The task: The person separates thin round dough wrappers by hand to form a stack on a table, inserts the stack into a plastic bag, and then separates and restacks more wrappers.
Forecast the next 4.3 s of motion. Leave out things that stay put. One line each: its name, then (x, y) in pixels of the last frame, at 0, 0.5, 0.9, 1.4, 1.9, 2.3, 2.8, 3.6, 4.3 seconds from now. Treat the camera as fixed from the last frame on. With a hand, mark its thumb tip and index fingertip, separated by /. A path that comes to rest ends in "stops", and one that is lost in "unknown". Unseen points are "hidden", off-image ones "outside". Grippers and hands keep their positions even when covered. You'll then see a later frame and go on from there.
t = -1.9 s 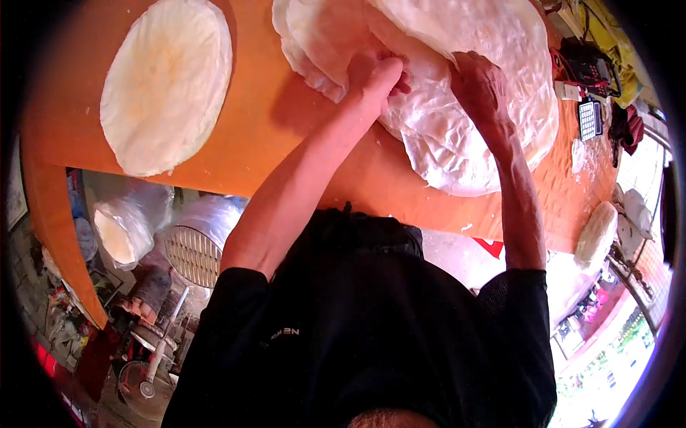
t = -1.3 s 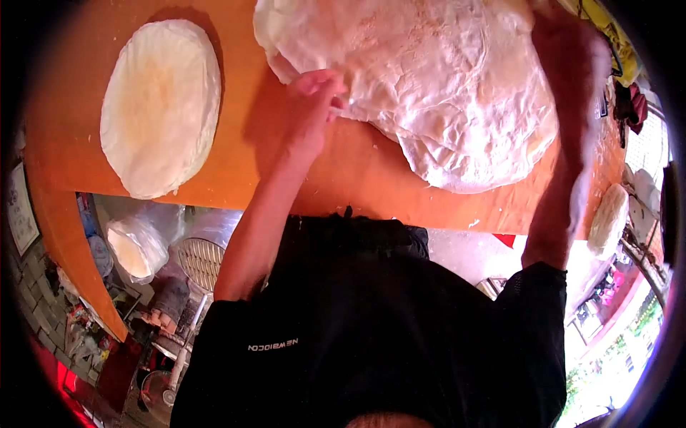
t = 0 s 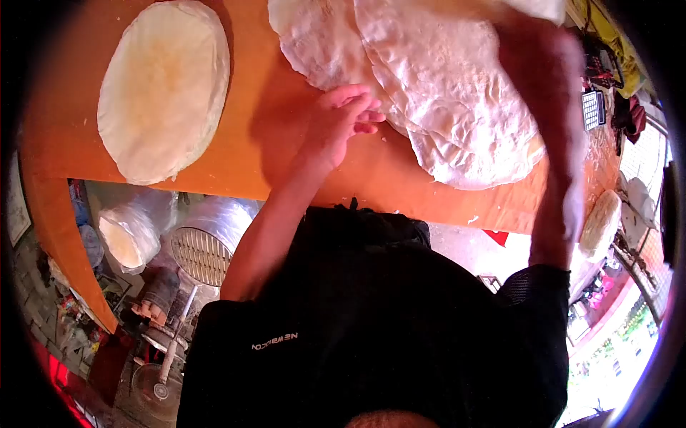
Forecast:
bunch of thin round dough wrappers: (477, 6) (461, 38) (445, 41) (459, 31) (461, 53) (455, 67) (452, 71) (443, 85) (408, 83)
left hand: (364, 92)/(369, 92) (398, 83)/(397, 85) (403, 75)/(400, 77) (398, 69)/(397, 71) (386, 86)/(383, 86) (411, 83)/(420, 82) (398, 109)/(403, 109) (284, 58)/(337, 44) (302, 78)/(295, 74)
right hand: (496, 26)/(505, 26) (483, 73)/(479, 68) (467, 80)/(463, 70) (498, 69)/(495, 60) (478, 100)/(471, 91) (452, 115)/(457, 103) (581, 87)/(593, 88) (497, 146)/(495, 129) (487, 75)/(484, 76)

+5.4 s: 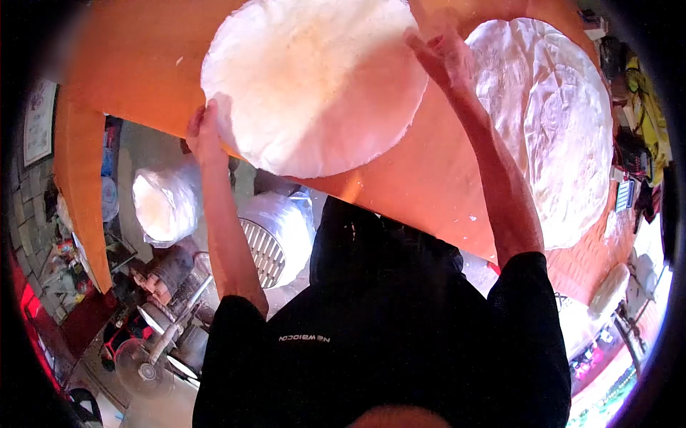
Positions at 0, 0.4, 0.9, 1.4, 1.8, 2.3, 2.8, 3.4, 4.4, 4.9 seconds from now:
bunch of thin round dough wrappers: (314, 80) (313, 84) (318, 75) (320, 94) (308, 77) (293, 70) (333, 71) stops
bunch of thin round dough wrappers: hidden hidden hidden hidden hidden (583, 154) (566, 170) (581, 181) (570, 171) (571, 172)
left hand: (212, 103)/(211, 102) (228, 99)/(222, 108) (223, 102)/(215, 96) (224, 105)/(224, 105) (229, 102)/(229, 109) (209, 101)/(210, 103) (523, 168)/(520, 161) (560, 171)/(559, 161) (536, 173)/(534, 169) (541, 166)/(543, 167)
right hand: (405, 38)/(425, 39) (390, 38)/(410, 22) outside outside/(356, 6) (345, 45)/(356, 10) (539, 203)/(561, 178) (590, 205)/(591, 197) (559, 225)/(565, 212) (551, 200)/(551, 198) (535, 207)/(546, 188)

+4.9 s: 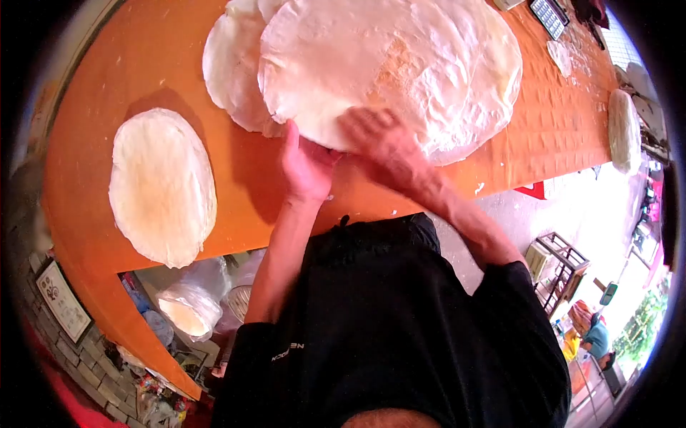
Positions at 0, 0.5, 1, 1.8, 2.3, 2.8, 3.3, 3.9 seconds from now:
bunch of thin round dough wrappers: (364, 66) (382, 7) (368, 40) (363, 70) (372, 61) (358, 66) (390, 40) outside
left hand: (288, 118)/(319, 104) (327, 109)/(335, 106) (341, 92)/(347, 92) (291, 114)/(316, 105) (316, 127)/(330, 117) (317, 129)/(330, 120) (313, 103)/(332, 97) (300, 52)/(302, 52)
right hand: (356, 146)/(346, 117) (432, 29)/(427, 28) (412, 90)/(397, 73) (420, 124)/(411, 124) (376, 138)/(379, 110) (375, 128)/(364, 108) (427, 31)/(424, 30) (398, 10)/(392, 11)

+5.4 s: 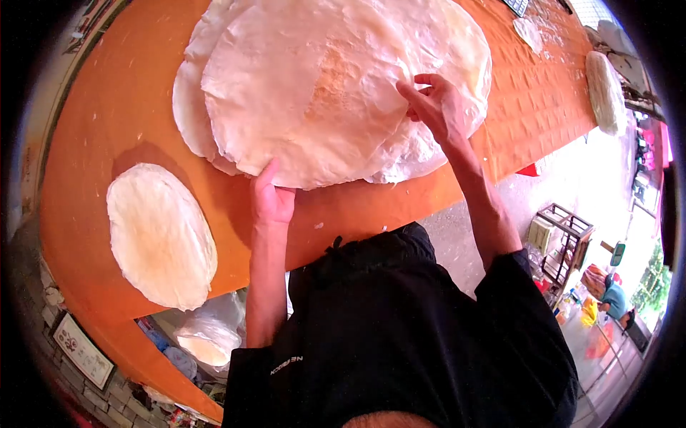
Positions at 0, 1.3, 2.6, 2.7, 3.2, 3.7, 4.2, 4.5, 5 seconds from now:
bunch of thin round dough wrappers: (309, 91) (303, 86) (256, 61) (258, 84) (248, 101) (218, 98) (341, 116) (334, 126) (323, 123)
left hand: (273, 159)/(270, 142) (275, 151)/(273, 141) (243, 175)/(246, 175) (240, 176)/(242, 177) (229, 170)/(235, 165) (196, 179)/(221, 155) (263, 178)/(285, 160) (295, 184)/(303, 169) (283, 188)/(299, 174)
right hand: (404, 86)/(416, 87) (402, 67)/(412, 44) (331, 80)/(324, 77) (312, 109)/(305, 107) (283, 145)/(279, 136) (281, 98)/(282, 98) (424, 159)/(404, 151) (345, 205)/(345, 159) (319, 191)/(314, 170)

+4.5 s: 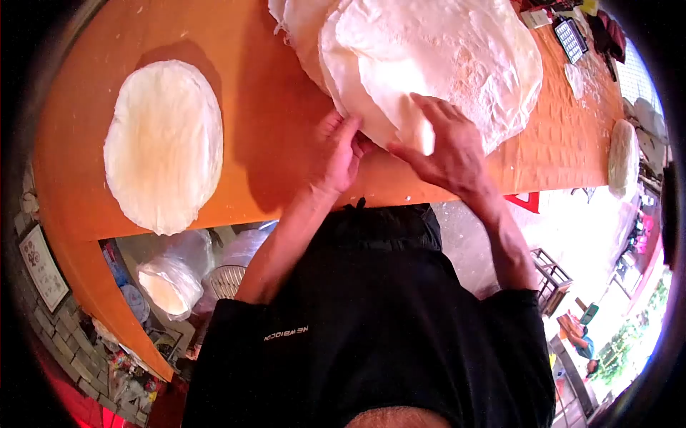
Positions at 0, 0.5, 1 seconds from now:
bunch of thin round dough wrappers: (418, 70) (407, 64) (510, 67)
left hand: (354, 112)/(365, 102) (341, 111)/(359, 106) (359, 98)/(375, 99)
right hand: (404, 145)/(418, 102) (378, 125)/(380, 104) (531, 16)/(536, 21)

